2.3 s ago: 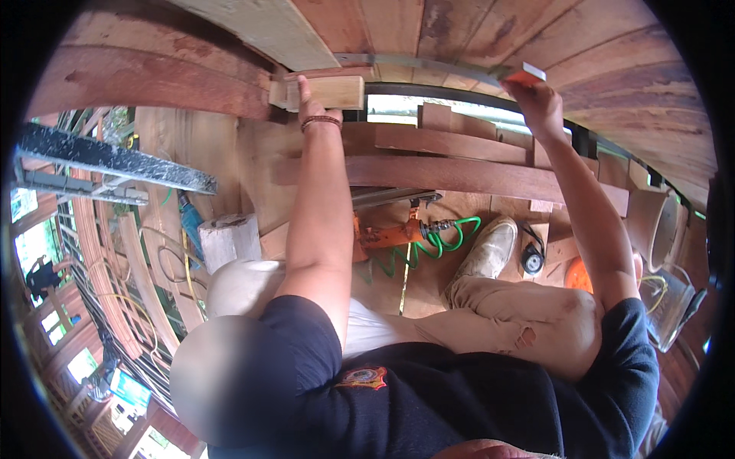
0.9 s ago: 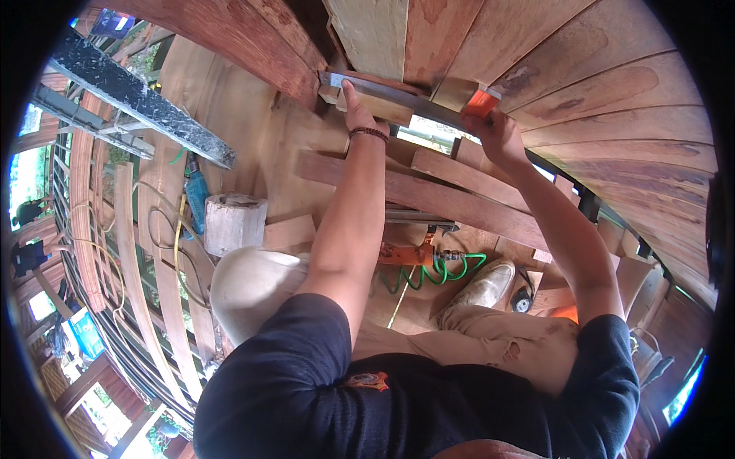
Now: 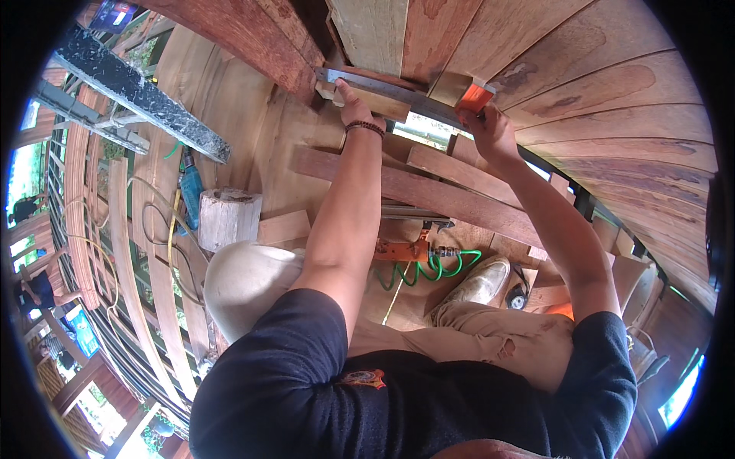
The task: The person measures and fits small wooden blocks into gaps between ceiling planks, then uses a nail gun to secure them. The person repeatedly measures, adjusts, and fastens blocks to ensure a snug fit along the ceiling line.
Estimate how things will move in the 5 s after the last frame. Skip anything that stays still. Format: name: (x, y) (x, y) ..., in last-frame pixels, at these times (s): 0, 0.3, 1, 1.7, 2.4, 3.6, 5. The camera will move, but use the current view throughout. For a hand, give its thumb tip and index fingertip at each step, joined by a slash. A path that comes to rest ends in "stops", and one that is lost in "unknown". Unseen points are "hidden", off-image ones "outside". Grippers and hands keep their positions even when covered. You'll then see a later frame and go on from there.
pale wooden block: (375, 103) (375, 102) (376, 100) (379, 95) (387, 120) (139, 150) hidden
short narrow reddish board: (377, 77) (375, 76) (384, 82) (385, 78) (481, 131) (330, 445) outside
try square with orange handle: (416, 101) (415, 99) (488, 274) (498, 267) stops
right hand: (466, 112)/(469, 110) (468, 112)/(471, 111) (533, 290)/(528, 295) (437, 94)/(437, 105) (542, 147)/(528, 134) outside/(293, 448) outside

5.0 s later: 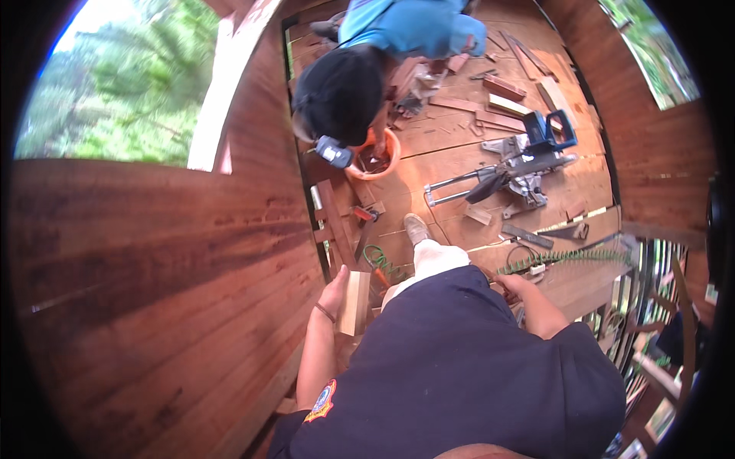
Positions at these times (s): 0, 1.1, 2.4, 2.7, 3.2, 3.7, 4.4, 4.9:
pale wooden block: (355, 303) (416, 367) (406, 334) (412, 303) (438, 282) (426, 334) (389, 335) (418, 318)
short narrow reddish board: (494, 277) (492, 233) (375, 320) (394, 306) (423, 276) (404, 315) (382, 302) (403, 292)
long reddish plank: (336, 227) (336, 227) (336, 227) (336, 227) (373, 261) (401, 258) (492, 194) (480, 106)
left hand: (342, 269)/(356, 281) (394, 350)/(403, 347) (373, 321)/(378, 311) (392, 305)/(397, 293) (420, 280)/(424, 273) (396, 321)/(411, 307) (376, 295)/(396, 305) (399, 289)/(421, 293)
right hand: (491, 275)/(496, 285) (502, 238)/(518, 238) (393, 303)/(386, 300) (372, 258)/(361, 258) (384, 226)/(370, 226) (439, 244)/(433, 228) (500, 230)/(503, 232) (465, 121)/(475, 128)

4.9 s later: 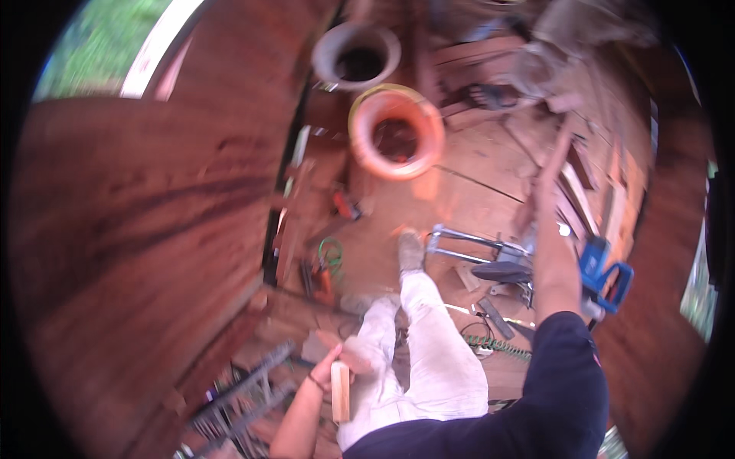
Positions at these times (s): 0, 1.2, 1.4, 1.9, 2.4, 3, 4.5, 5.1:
pale wooden block: (340, 391) (402, 367) (410, 364) (391, 371) (326, 387) (332, 367) (405, 362) (365, 369)
short narrow reddish board: (336, 351) (390, 334) (396, 330) (378, 351) (321, 358) (336, 332) (377, 338) (345, 351)
long reddish plank: (551, 172) hidden hidden hidden (518, 158) (518, 158) hidden hidden
wooden jig with crosspieces: (293, 201) (281, 232) (276, 235) (346, 254) (511, 212) (513, 136) (454, 202) (454, 202)
left hand: (333, 347)/(356, 360) (375, 336)/(400, 328) (379, 331)/(404, 327) (357, 344)/(383, 341) (293, 352)/(324, 352) (309, 322)/(344, 337) (365, 334)/(389, 330) (331, 351)/(347, 344)
right hand: (523, 176)/(525, 186) (292, 230)/(293, 225) (289, 239)/(291, 234) (374, 256)/(377, 252) (527, 231)/(530, 228) (536, 142)/(535, 137) (435, 249)/(443, 242) (351, 324)/(361, 318)

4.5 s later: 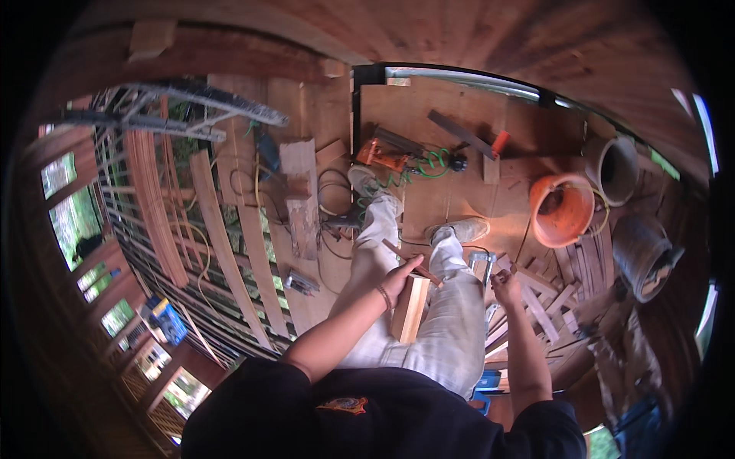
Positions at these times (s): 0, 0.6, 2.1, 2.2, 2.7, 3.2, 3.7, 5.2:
pale wooden block: (410, 308) (379, 270) (338, 204) (341, 204) (397, 166) (414, 141) (375, 126) (376, 74)
short narrow reddish board: (412, 263) (373, 228) (320, 202) (321, 200) (370, 103) (397, 141) stops
short wide brown board: (491, 169) (491, 169) hidden hidden hidden hidden hidden (382, 55)
orange nail gun with green coiled hose: (385, 153) (385, 153) (325, 214) (323, 213) (308, 194) (308, 194) (308, 194) hidden
left hand: (420, 255)/(431, 275) (375, 218)/(384, 228) (316, 203)/(328, 193) (318, 202)/(331, 193) (401, 126)/(401, 131) (412, 91)/(422, 105) (345, 87)/(359, 93) (359, 69)/(358, 69)
right hand: (492, 275)/(495, 278) (404, 220)/(407, 224) (344, 204)/(339, 203) (340, 204)/(335, 201) (384, 94)/(385, 95) (388, 141)/(382, 136) (360, 140)/(351, 134) (380, 62)/(380, 63)

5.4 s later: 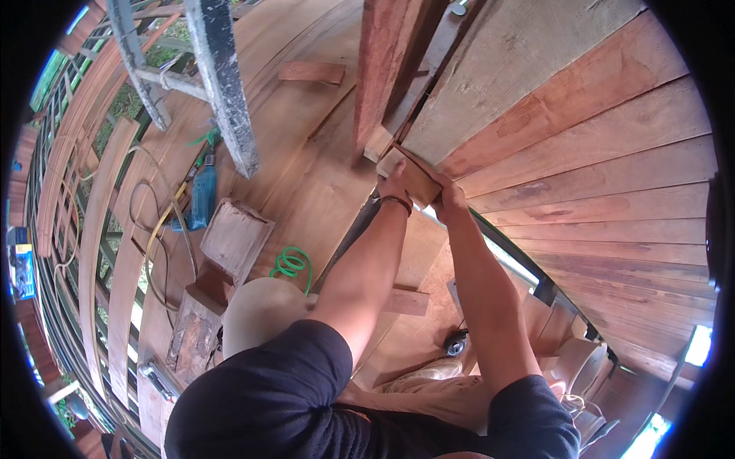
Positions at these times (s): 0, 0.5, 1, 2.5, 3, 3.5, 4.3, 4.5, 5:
pale wooden block: (407, 178) (408, 178) (400, 174) (405, 190) (421, 221) (502, 115) (474, 119) (500, 135) (508, 172)
short wide brown board: (418, 163) (418, 161) (410, 159) (417, 179) (437, 224) (494, 166) (498, 166) (513, 174) (509, 208)
left hand: (402, 160)/(390, 158) (405, 158)/(399, 157) (395, 154)/(385, 158) (405, 167)/(402, 164) (420, 186)/(439, 194) (487, 108)/(488, 91) (469, 168)/(457, 73) (477, 176)/(492, 88) (500, 180)/(533, 124)
right hand: (435, 172)/(429, 171) (446, 175)/(435, 171) (437, 176)/(422, 176) (433, 195)/(431, 187) (443, 225)/(440, 204) (489, 182)/(503, 137) (505, 212)/(558, 136) (492, 196)/(526, 132) (527, 202)/(538, 150)

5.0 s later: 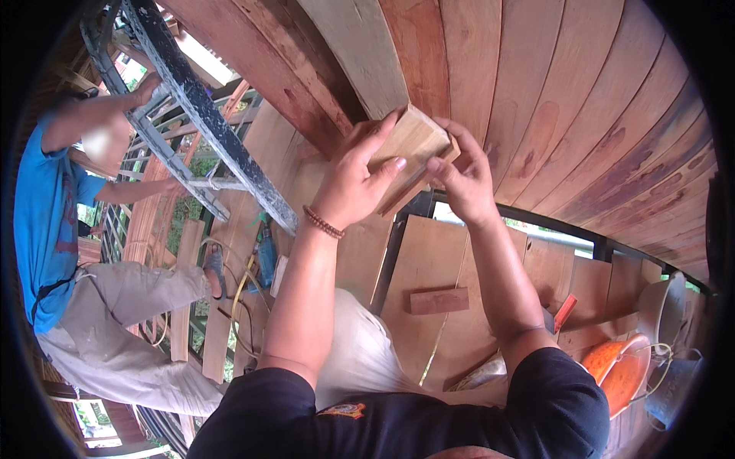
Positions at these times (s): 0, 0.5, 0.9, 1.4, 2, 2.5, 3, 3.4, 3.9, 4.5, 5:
pale wooden block: (404, 153) (407, 155) (405, 154) (407, 150) (412, 139) (411, 140) (370, 173) (546, 249) hidden hidden (345, 119)
short wide brown board: (423, 176) (425, 184) (424, 183) (423, 178) (434, 151) (432, 151) (387, 151) (573, 195) (205, 274) (194, 259) (378, 151)
orange nail gun with green coiled hose: hidden hidden hidden hidden hidden hidden hidden (332, 366) (329, 370) (350, 278) (512, 180)
left hand: (401, 161)/(398, 113) (404, 162)/(396, 116) (403, 161)/(394, 116) (399, 157)/(389, 116) (426, 182)/(386, 117) (422, 174)/(386, 118) (370, 151)/(350, 111) (564, 261)/(500, 171) (285, 311)/(179, 275) (165, 266)/(189, 230) (378, 152)/(335, 113)
right hand: (429, 163)/(434, 123) (430, 164)/(433, 120) (429, 164)/(431, 121) (425, 161)/(433, 119) (419, 158)/(433, 120) (418, 156)/(430, 123) (451, 121)/(424, 112) (399, 281)/(397, 277) (346, 368)/(325, 365) (363, 303)/(362, 301) (488, 222)/(488, 218)

